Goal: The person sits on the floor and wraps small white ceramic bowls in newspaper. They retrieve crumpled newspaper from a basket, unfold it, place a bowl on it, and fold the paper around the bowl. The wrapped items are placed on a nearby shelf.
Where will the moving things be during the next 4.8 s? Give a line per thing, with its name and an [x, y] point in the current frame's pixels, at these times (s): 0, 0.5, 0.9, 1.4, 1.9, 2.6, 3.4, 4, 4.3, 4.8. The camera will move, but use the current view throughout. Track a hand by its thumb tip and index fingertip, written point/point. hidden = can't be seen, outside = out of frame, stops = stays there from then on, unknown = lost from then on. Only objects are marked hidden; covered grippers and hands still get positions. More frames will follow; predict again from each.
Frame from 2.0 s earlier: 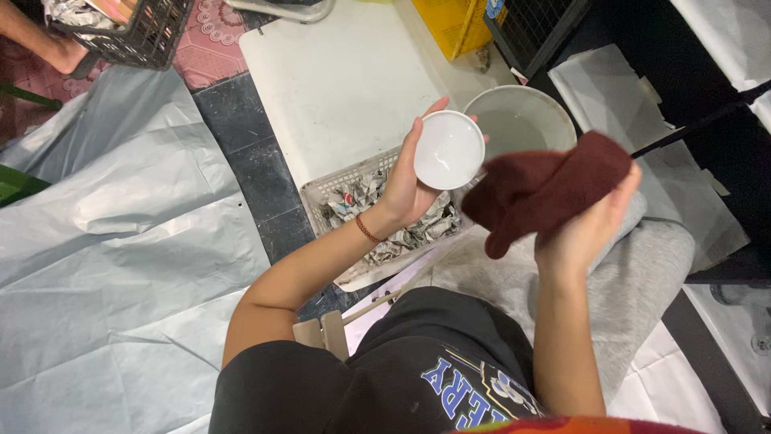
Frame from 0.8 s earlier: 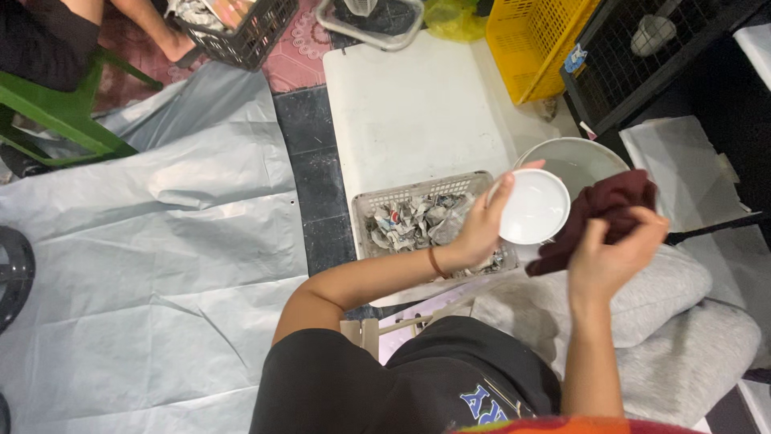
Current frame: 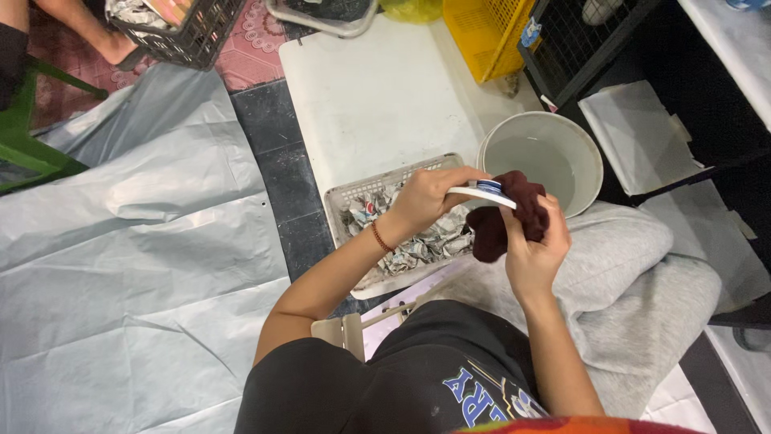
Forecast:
small white bowl: [483, 194] [502, 200] [513, 214] [597, 227] outside outside outside outside outside outside
maroon cloth: [508, 217] [503, 236] [492, 251] [544, 254] [599, 388] outside [725, 431] [699, 283] [706, 266] [700, 283]
left hand: [481, 197]/[489, 176] [492, 194]/[485, 177] [517, 203]/[528, 189] [592, 202]/[579, 204] [748, 365]/[730, 363] outside outside outside outside outside
right hand: [506, 206]/[523, 195] [531, 198]/[547, 191] [551, 236]/[552, 202] [609, 270]/[633, 243] outside/[764, 428] outside outside outside outside outside

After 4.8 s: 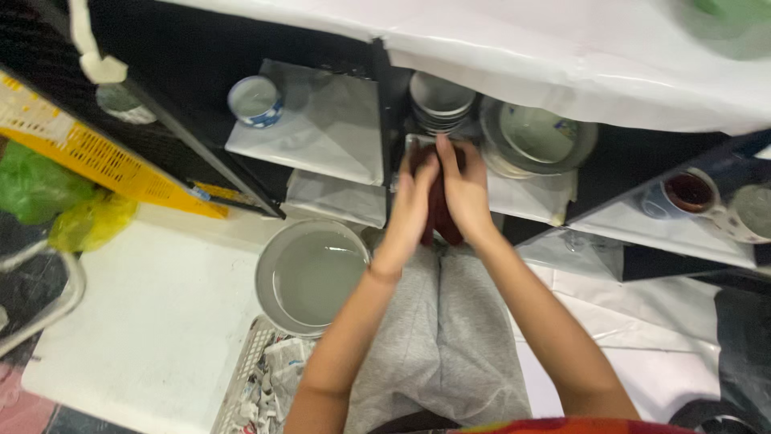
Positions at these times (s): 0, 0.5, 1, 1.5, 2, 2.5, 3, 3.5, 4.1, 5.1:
maroon cloth: [437, 199] [348, 221] [358, 147] [358, 147] hidden hidden hidden hidden hidden hidden
white plastic basket of newspaper scraps: [267, 383] [267, 383] [267, 383] [267, 383] [267, 383] [267, 383] [267, 383] outside outside outside
left hand: [427, 165]/[420, 141] [280, 227]/[255, 185] [309, 280]/[296, 271] [273, 377]/[267, 370] [332, 390]/[300, 375] outside/[319, 432] outside outside [307, 387]/[307, 406] outside
right hand: [442, 143]/[441, 148] [323, 218]/[321, 182] [271, 278]/[248, 258] [300, 368]/[297, 354] [302, 407]/[280, 374] [324, 385]/[290, 378] [340, 433]/[320, 418] [337, 399]/[322, 394] [353, 393]/[323, 388] [356, 390]/[322, 388]

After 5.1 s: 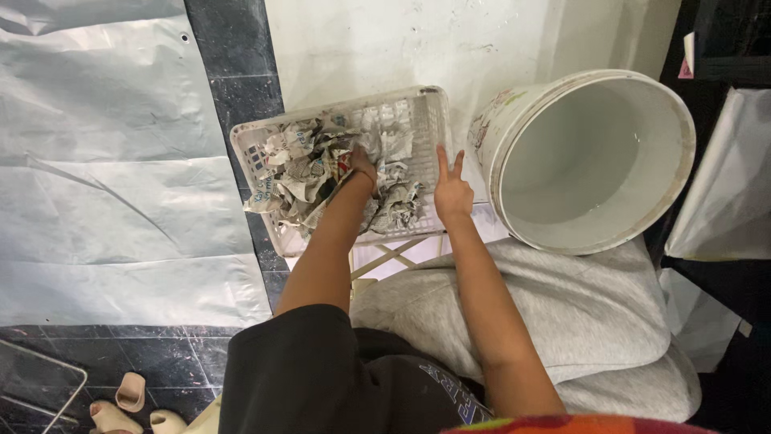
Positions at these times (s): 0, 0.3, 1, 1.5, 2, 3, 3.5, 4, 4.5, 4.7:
newspaper sheet with green photo: hidden hidden [373, 182] [375, 160] [378, 174] [410, 135] [501, 156] [735, 428] [644, 396] [662, 425]
white plastic basket of newspaper scraps: [343, 171] [343, 167] [348, 162] [356, 163] [574, 380] stops
left hand: [369, 183]/[366, 158] [403, 144]/[403, 126] [373, 191]/[379, 138] [367, 191]/[363, 139] [358, 174]/[381, 150] [308, 132]/[302, 97] [376, 142]/[379, 100] [586, 269]/[636, 269] [607, 262]/[602, 293] [743, 389]/[734, 410]
right hand: [449, 185]/[443, 145] [445, 186]/[441, 142] [451, 176]/[444, 129] [457, 175]/[454, 129] [403, 200]/[425, 143] [470, 167]/[492, 138] [582, 218]/[552, 191] unknown

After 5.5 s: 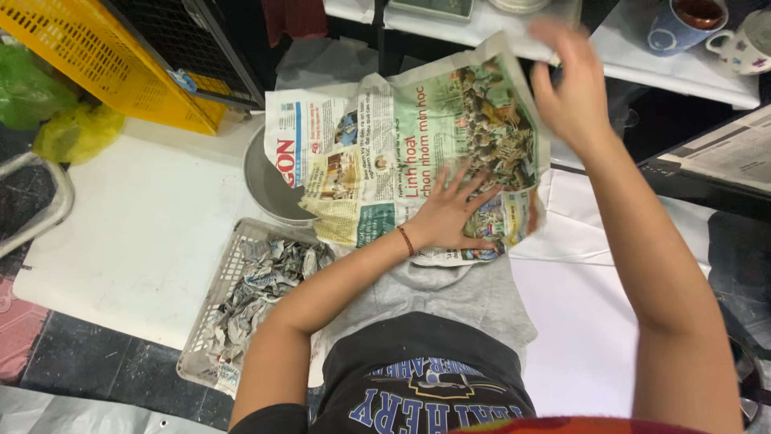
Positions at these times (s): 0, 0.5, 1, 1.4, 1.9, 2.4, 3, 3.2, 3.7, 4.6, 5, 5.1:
newspaper sheet with green photo: [410, 157] [402, 157] [405, 155] [391, 163] [380, 158] [402, 159] [412, 163] [412, 183] [501, 189] [500, 193] [491, 188] [492, 185]
large white bowl with dark rim: hidden hidden hidden [577, 7] hidden hidden hidden [494, 118] [446, 195] [460, 197] [453, 195] [458, 186]
left hand: [492, 251]/[499, 185] [486, 207]/[491, 183] [489, 215]/[494, 178] [449, 197]/[456, 181] [402, 155]/[441, 148] [500, 206]/[515, 153] [525, 241]/[533, 196] [517, 301]/[538, 245] [392, 224]/[388, 188] [423, 258]/[435, 235] [450, 243]/[447, 223] [446, 242]/[444, 224]

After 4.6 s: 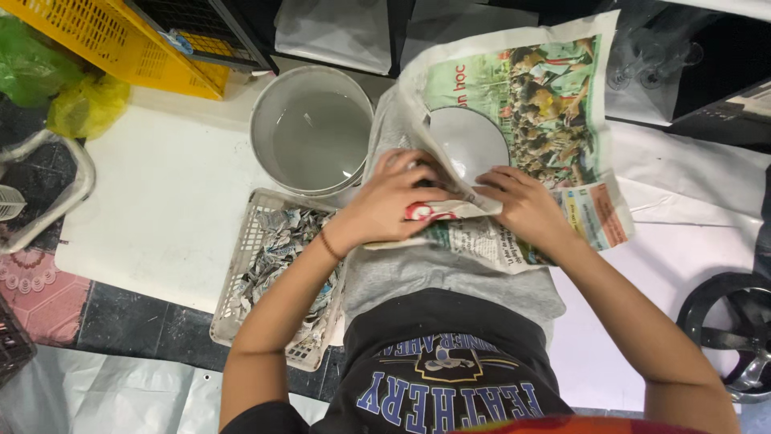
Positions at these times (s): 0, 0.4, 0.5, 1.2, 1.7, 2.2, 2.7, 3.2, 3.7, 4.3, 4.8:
newspaper sheet with green photo: [512, 139] [502, 134] [503, 130] [491, 147] [493, 147] [462, 144] [455, 153] [450, 159] [454, 151] [475, 162] [477, 164]
large white bowl with dark rim: [467, 147] [460, 145] [464, 135] [468, 150] [465, 147] [451, 159] [452, 167] [457, 170] [458, 168] hidden hidden
left hand: [429, 219]/[440, 194] [459, 199]/[454, 177] [454, 199]/[451, 179] [417, 204]/[433, 197] [444, 178]/[445, 165] [398, 110]/[381, 91] [370, 110]/[368, 66] [400, 126]/[385, 120] [381, 115]/[385, 106] [444, 222]/[428, 177] [450, 225]/[433, 177]
right hand: [491, 209]/[477, 194] [477, 198]/[491, 165] [456, 190]/[453, 151] [453, 213]/[457, 187] [475, 209]/[478, 180] [455, 235]/[432, 209] [463, 241]/[441, 222] [459, 242]/[441, 224] [460, 242]/[442, 223] [476, 231]/[467, 194] [530, 101]/[517, 99]

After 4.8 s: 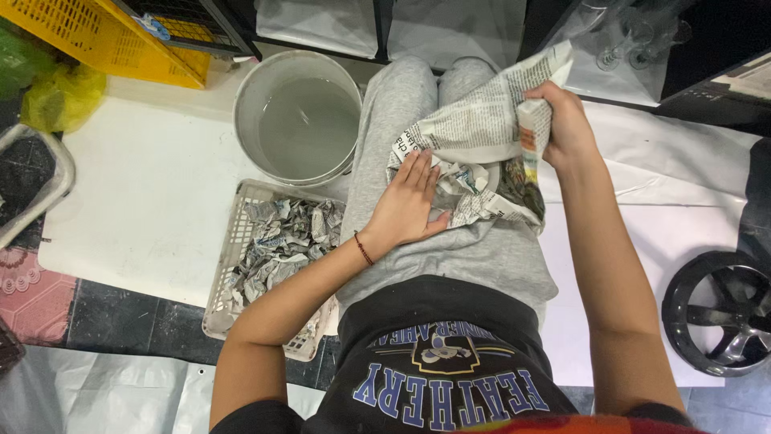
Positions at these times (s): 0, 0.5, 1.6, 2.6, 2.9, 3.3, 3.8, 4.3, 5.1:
newspaper sheet with green photo: [476, 151] [441, 154] [452, 192] [438, 214] [442, 210] [449, 208] [454, 208] [449, 188] [447, 174]
left hand: [449, 214]/[431, 165] [450, 223]/[442, 174] [412, 171]/[403, 129] [429, 199]/[447, 169] [441, 191]/[451, 148] [454, 187]/[452, 156] [449, 190]/[454, 163] [430, 245]/[438, 186] [419, 227]/[437, 192]
right hand: [531, 85]/[518, 84] [433, 186]/[426, 143] [533, 187]/[545, 152] [432, 237]/[447, 182] [484, 196]/[483, 190] [470, 179]/[482, 163] [437, 256]/[456, 193] [444, 256]/[451, 204] [454, 242]/[452, 197]

